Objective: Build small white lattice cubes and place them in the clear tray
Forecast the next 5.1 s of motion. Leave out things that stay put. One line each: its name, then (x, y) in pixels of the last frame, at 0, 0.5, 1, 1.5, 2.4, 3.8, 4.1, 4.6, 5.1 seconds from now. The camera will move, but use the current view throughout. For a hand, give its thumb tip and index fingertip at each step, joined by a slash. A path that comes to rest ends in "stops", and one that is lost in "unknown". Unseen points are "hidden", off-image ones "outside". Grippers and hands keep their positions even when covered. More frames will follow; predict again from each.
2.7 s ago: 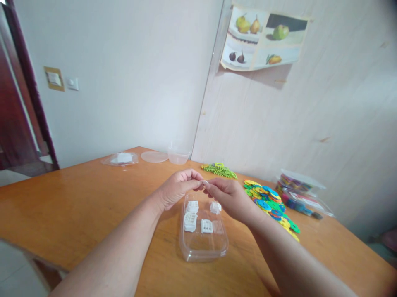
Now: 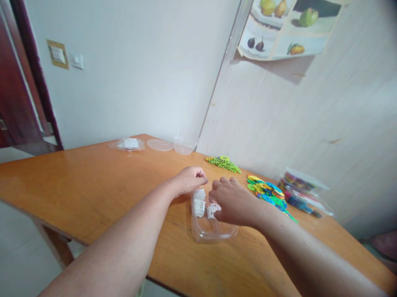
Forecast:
white lattice piece: hidden hidden hidden hidden hidden (216, 193) (210, 206) (210, 212) (212, 211)
left hand: (209, 181)/(205, 182) (205, 185)/(206, 185) stops
right hand: (217, 209)/(214, 204) (216, 213)/(217, 206) (213, 212)/(215, 205) (217, 210)/(210, 208) (218, 203)/(211, 203) (219, 199)/(217, 192) (216, 211)/(212, 203) (216, 210)/(213, 203) (214, 221)/(210, 209)

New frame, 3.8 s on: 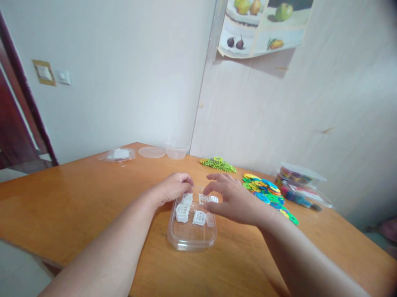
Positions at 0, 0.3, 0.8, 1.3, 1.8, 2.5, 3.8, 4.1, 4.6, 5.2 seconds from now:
white lattice piece: (204, 199) (200, 212) (199, 219) (201, 218) (200, 219) (200, 218) (202, 218) (202, 218) (202, 218) hidden
white lattice piece: hidden hidden hidden hidden hidden hidden (213, 200) (214, 200) (207, 200) (202, 219)
right hand: (207, 205)/(206, 196) (206, 217)/(203, 209) (205, 216)/(203, 208) (204, 228)/(201, 215) (210, 206)/(205, 204) (204, 222)/(206, 219) (215, 205)/(214, 194) (218, 202)/(218, 198) (208, 207)/(208, 200) (205, 223)/(204, 210)

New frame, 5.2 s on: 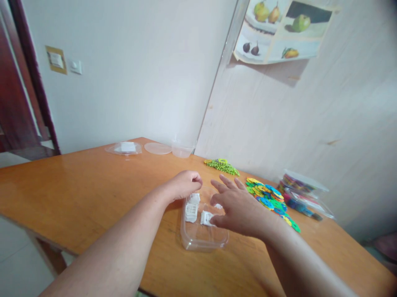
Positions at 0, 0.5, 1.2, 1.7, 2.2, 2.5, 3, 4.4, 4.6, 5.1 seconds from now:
left hand: (199, 187)/(202, 186) (199, 187)/(202, 188) (200, 185)/(203, 183) (206, 186)/(207, 185) (218, 225)/(218, 216) (212, 228)/(209, 219) (216, 224)/(209, 216) (181, 172)/(182, 179) stops
right hand: (213, 222)/(211, 209) (213, 224)/(210, 210) (229, 191)/(228, 196) (238, 204)/(237, 215) (237, 203)/(236, 215) (234, 203)/(235, 217) (232, 204)/(235, 217) (228, 206)/(224, 203) (222, 204)/(221, 196) (216, 203)/(216, 198)

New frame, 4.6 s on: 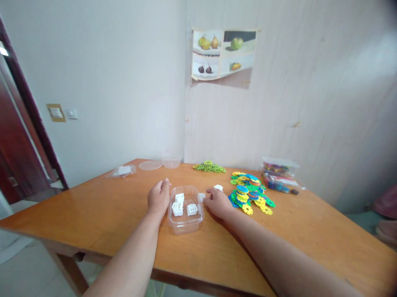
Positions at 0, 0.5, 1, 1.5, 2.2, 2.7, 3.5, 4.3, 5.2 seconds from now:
white lattice piece: (202, 196) (202, 195) (202, 197) (204, 194) (191, 206) (191, 210) stops
white lattice piece: hidden hidden hidden hidden hidden hidden (203, 194) (172, 179) (193, 198)
left hand: (167, 180)/(170, 187) (166, 181)/(170, 187) (167, 181)/(170, 188) (168, 181)/(171, 188) (169, 181)/(172, 188) (169, 181)/(172, 188) (169, 181)/(172, 187) (170, 180)/(178, 178) (172, 178)/(176, 182)
right hand: (206, 199)/(206, 193) (202, 200)/(203, 196) (205, 199)/(204, 190) (206, 196)/(207, 197) (194, 211)/(189, 203) (195, 202)/(192, 196) (204, 196)/(204, 195) (171, 186)/(170, 177) (192, 204)/(189, 197)

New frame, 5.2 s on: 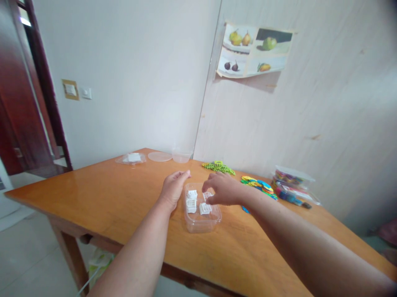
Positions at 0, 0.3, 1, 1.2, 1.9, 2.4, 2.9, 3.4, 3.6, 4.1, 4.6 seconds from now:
white lattice piece: (208, 196) (207, 201) (205, 207) (204, 206) (205, 207) (205, 207) (205, 207) (205, 207) hidden hidden hidden
white lattice piece: hidden hidden hidden hidden hidden (212, 197) (213, 195) (208, 189) (205, 200) (205, 207) (204, 208)
right hand: (208, 201)/(204, 194) (208, 210)/(203, 201) (208, 213)/(205, 204) (207, 212)/(205, 203) (208, 205)/(206, 199) (216, 195)/(215, 191) (214, 198)/(214, 196) (209, 194)/(208, 187) (206, 205)/(204, 196) (210, 201)/(206, 192) (208, 203)/(200, 207)

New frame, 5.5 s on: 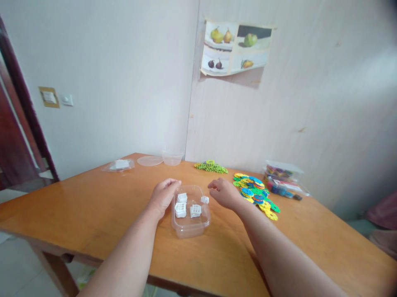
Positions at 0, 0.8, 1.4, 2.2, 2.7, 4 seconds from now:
white lattice piece: (205, 199) (206, 186) (184, 184) (186, 184) (195, 193) (195, 209)
left hand: (182, 183)/(181, 187) (184, 186)/(183, 185) (184, 181)/(189, 173) (185, 182)/(187, 185) (185, 180)/(187, 181) (186, 186)/(184, 185)
right hand: (212, 191)/(208, 188) (206, 189)/(205, 183) (184, 192)/(184, 180) (186, 189)/(188, 182) (192, 198)/(195, 191) (199, 217)/(202, 207)

